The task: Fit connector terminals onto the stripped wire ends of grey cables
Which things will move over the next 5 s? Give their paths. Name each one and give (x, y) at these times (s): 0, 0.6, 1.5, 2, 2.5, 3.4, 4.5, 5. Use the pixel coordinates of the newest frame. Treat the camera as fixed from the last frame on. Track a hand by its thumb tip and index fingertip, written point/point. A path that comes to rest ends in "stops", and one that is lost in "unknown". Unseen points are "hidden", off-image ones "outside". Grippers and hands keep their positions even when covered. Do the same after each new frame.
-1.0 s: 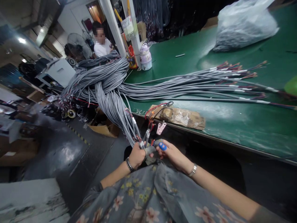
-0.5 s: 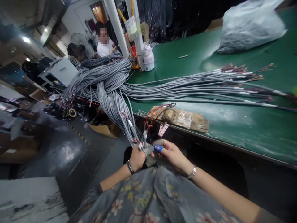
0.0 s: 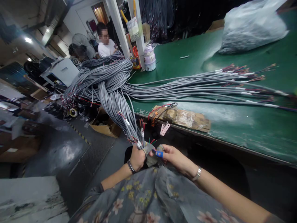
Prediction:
bunch of grey cables with stripped ends: (141, 144) (144, 146) (143, 134) (149, 131) (150, 133) (149, 136) stops
left hand: (153, 143)/(152, 153) (157, 149)/(153, 157) (156, 142)/(153, 146) (161, 140)/(157, 142) (163, 142)/(158, 144) (164, 139)/(161, 148) stops
right hand: (155, 151)/(160, 154) (152, 144)/(154, 147) (170, 127)/(164, 134) (166, 121)/(160, 128) (168, 122)/(160, 130) (166, 123)/(160, 128) (167, 123)/(160, 131) (168, 122)/(159, 127)

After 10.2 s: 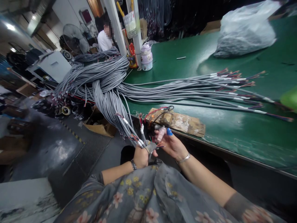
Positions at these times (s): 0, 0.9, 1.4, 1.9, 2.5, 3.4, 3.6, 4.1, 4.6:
bunch of grey cables with stripped ends: (142, 142) (146, 147) (145, 140) (147, 143) (146, 140) (148, 140) (146, 143) (150, 147) (147, 148)
left hand: (156, 142)/(154, 151) (161, 154)/(157, 159) (161, 145)/(158, 152) (161, 149)/(158, 157) (162, 146)/(157, 152) (164, 145)/(159, 152) (160, 147)/(157, 155) (167, 158)/(162, 160) (163, 155)/(159, 161)
right hand: (167, 129)/(159, 130) (154, 150)/(154, 150) (165, 128)/(157, 135) (155, 145)/(157, 146) (166, 127)/(159, 134) (164, 127)/(153, 131) (167, 128)/(158, 135) (159, 148)/(158, 150) (156, 148)/(157, 149)

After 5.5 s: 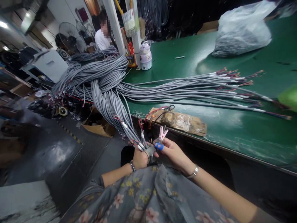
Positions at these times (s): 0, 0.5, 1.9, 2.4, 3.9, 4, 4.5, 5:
right hand: (155, 144)/(156, 145) (167, 138)/(161, 142) (166, 129)/(156, 131) (165, 129)/(156, 130) (165, 131)/(160, 130) stops

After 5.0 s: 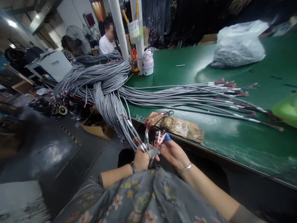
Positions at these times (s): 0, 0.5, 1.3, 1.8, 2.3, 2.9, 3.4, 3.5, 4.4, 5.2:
left hand: (158, 146)/(157, 157) (159, 151)/(157, 159) (156, 146)/(156, 156) (155, 147)/(156, 157) (158, 151)/(158, 161) (161, 154)/(159, 161) (154, 149)/(155, 157) (157, 152)/(156, 159) (160, 146)/(159, 155) (157, 149)/(157, 157)
right hand: (164, 134)/(158, 135) (164, 133)/(158, 136) (164, 133)/(157, 134) (165, 134)/(157, 136) (161, 151)/(157, 151) (158, 150)/(158, 152) (157, 149)/(158, 152) (156, 149)/(158, 152) (164, 132)/(159, 138) (164, 132)/(159, 137)

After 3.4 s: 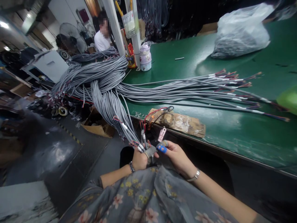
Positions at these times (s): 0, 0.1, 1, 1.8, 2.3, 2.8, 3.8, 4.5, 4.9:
left hand: (155, 147)/(156, 154) (158, 149)/(157, 156) (160, 143)/(160, 152) (158, 146)/(158, 154) (158, 143)/(158, 151) (155, 145)/(156, 152) (157, 147)/(158, 152) (157, 153)/(157, 150) (159, 147)/(158, 146)
right hand: (157, 146)/(159, 149) (157, 146)/(158, 149) (164, 128)/(160, 135) (164, 128)/(160, 134) (165, 129)/(156, 132) (169, 129)/(158, 134) (157, 144)/(158, 147) (164, 133)/(158, 137) (165, 129)/(157, 136)

